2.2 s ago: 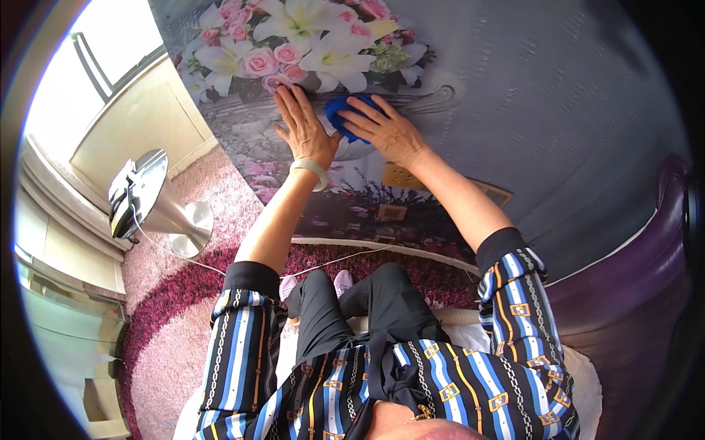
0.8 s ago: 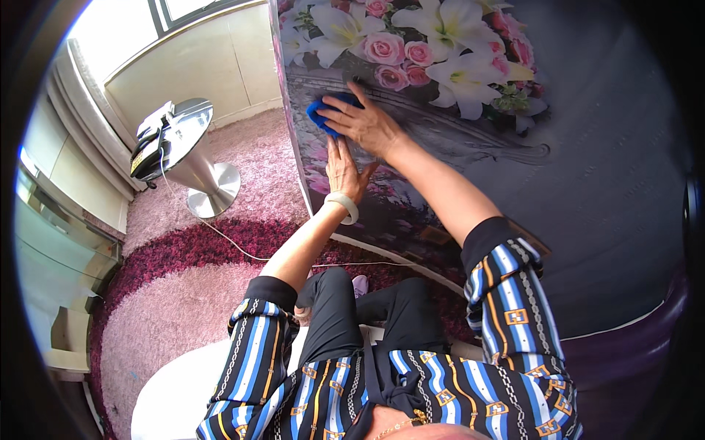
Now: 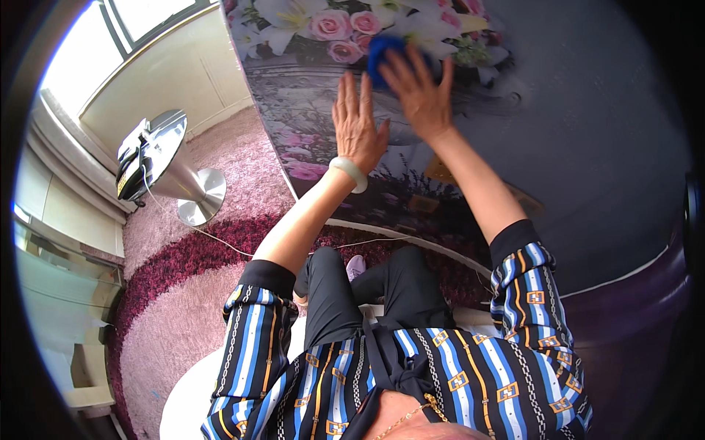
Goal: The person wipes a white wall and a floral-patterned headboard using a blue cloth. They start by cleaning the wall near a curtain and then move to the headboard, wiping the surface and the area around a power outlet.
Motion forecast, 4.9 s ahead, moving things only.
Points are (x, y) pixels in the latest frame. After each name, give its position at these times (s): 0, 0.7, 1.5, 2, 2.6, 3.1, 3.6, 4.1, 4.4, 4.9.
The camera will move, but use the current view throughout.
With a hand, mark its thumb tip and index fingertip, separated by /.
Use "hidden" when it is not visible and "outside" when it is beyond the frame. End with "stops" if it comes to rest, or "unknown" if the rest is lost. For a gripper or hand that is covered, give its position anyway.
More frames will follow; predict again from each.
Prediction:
blue cloth: (390, 62) (540, 87) (491, 176) (462, 160) (428, 153) (487, 197) (442, 168) (453, 173) (486, 188) (481, 177)
left hand: (384, 122)/(361, 76) (442, 123)/(464, 83) (448, 128)/(487, 102) (441, 134)/(481, 118) (405, 192)/(395, 173) (423, 189)/(408, 169) (413, 191)/(407, 169) (433, 196)/(413, 166) (430, 188)/(410, 163) (448, 193)/(446, 166)
right hand: (402, 89)/(382, 66) (508, 100)/(524, 80) (489, 187)/(491, 179) (461, 175)/(461, 165) (430, 169)/(428, 162) (483, 205)/(481, 197) (440, 179)/(439, 173) (455, 187)/(458, 176) (485, 199)/(486, 189) (480, 191)/(482, 172)

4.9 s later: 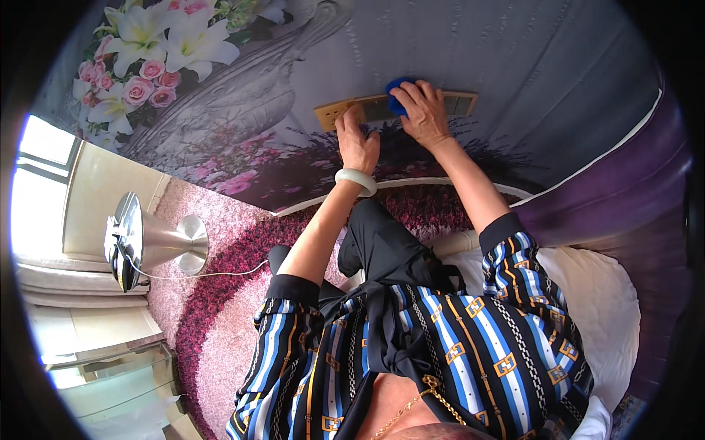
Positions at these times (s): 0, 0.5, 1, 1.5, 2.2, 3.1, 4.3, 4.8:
blue cloth: (401, 96) (461, 118) (469, 118) (386, 117) (362, 125) (333, 108) (443, 91) (387, 107)
left hand: (372, 132)/(355, 106) (372, 133)/(363, 109) (364, 141)/(362, 126) (363, 147)/(364, 137) (342, 140)/(330, 129) (332, 146)/(328, 137) (349, 160)/(350, 152) (345, 162)/(344, 154)
right hand: (410, 110)/(396, 90) (465, 110)/(469, 114) (467, 110)/(472, 114) (392, 110)/(411, 105) (379, 117)/(397, 114) (333, 106)/(344, 89) (435, 108)/(433, 87) (394, 112)/(375, 98)

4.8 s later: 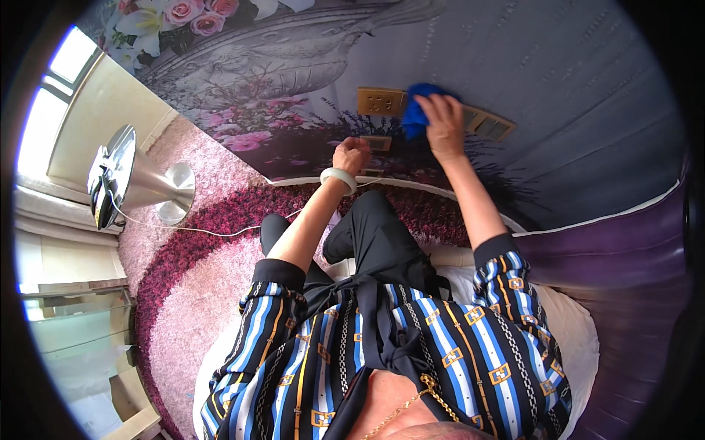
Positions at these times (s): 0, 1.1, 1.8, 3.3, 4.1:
blue cloth: (425, 108) (468, 117) (491, 125) (422, 116) (409, 106)
left hand: (364, 149)/(364, 141) (382, 112)/(387, 91) (374, 112)/(381, 90) (389, 122)/(404, 89) (390, 124)/(403, 91)
right hand: (430, 115)/(417, 96) (465, 125)/(466, 102) (491, 131)/(493, 111) (426, 114)/(425, 111) (412, 104)/(426, 108)

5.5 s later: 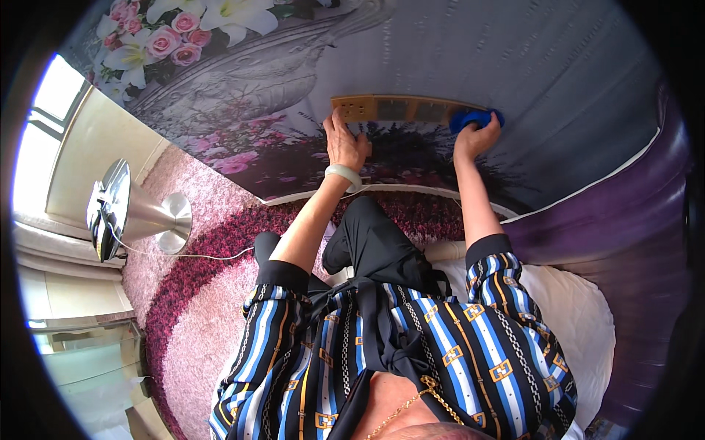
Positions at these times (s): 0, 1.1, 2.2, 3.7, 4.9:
blue cloth: (474, 120) (336, 118) (386, 123) (392, 167) (368, 149)
left hand: (360, 134)/(340, 105) (357, 143)/(348, 127) (374, 172)/(371, 162) (375, 178)/(367, 162) (342, 156)/(342, 151)
right hand: (479, 124)/(491, 113) (347, 120)/(332, 111) (387, 122)/(374, 113) (394, 173)/(404, 161) (373, 144)/(368, 139)

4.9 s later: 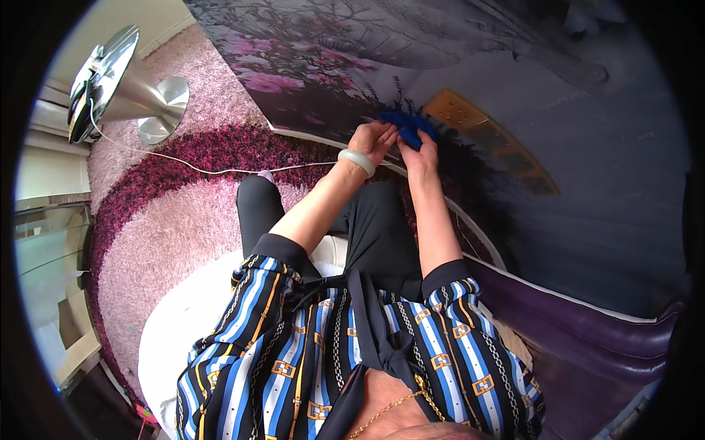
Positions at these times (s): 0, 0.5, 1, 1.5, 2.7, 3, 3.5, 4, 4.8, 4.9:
blue cloth: (409, 126) (394, 70) (341, 51) (247, 25) (236, 39) (239, 41) (225, 46) (239, 40) (258, 80) (258, 78)
left hand: (386, 124)/(384, 116) (320, 107)/(324, 94) (299, 139)/(306, 129) (218, 140)/(221, 129) (265, 83)/(252, 51) (267, 89)/(252, 55) (246, 101)/(248, 55) (228, 90)/(230, 44) (270, 100)/(256, 64) (273, 102)/(259, 64)
right hand: (417, 125)/(414, 117) (393, 63)/(415, 57) (350, 67)/(315, 56) (271, 41)/(226, 40) (224, 67)/(223, 43) (226, 72)/(225, 48) (215, 63)/(216, 41) (234, 55)/(225, 33) (256, 86)/(250, 77) (257, 87)/(250, 75)

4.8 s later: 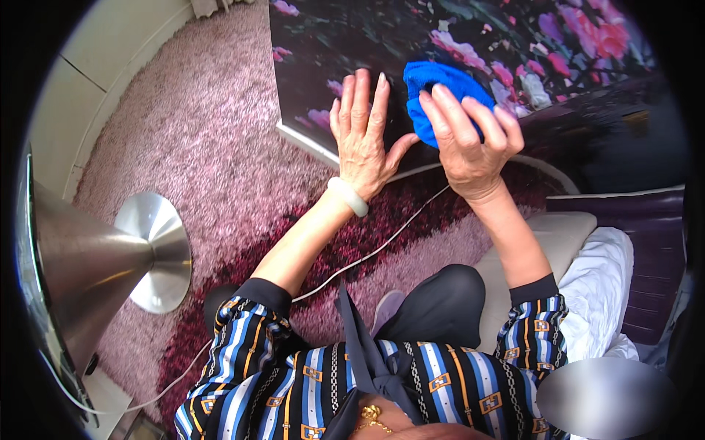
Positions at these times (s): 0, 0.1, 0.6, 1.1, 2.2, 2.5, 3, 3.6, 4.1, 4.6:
blue cloth: (446, 102) (440, 100) (499, 34) hidden (329, 48) outside (371, 1) (339, 61) (327, 69) (418, 3)
left hand: (415, 137)/(385, 79) (417, 140)/(390, 80) (416, 142)/(391, 77) (415, 139)/(381, 77) (414, 136)/(351, 75) (419, 137)/(349, 76) (413, 134)/(343, 80) (410, 138)/(344, 85) (407, 141)/(336, 92) (405, 136)/(327, 91)
right hand: (428, 116)/(423, 100) (431, 118)/(418, 97) (447, 65)/(449, 4) unknown

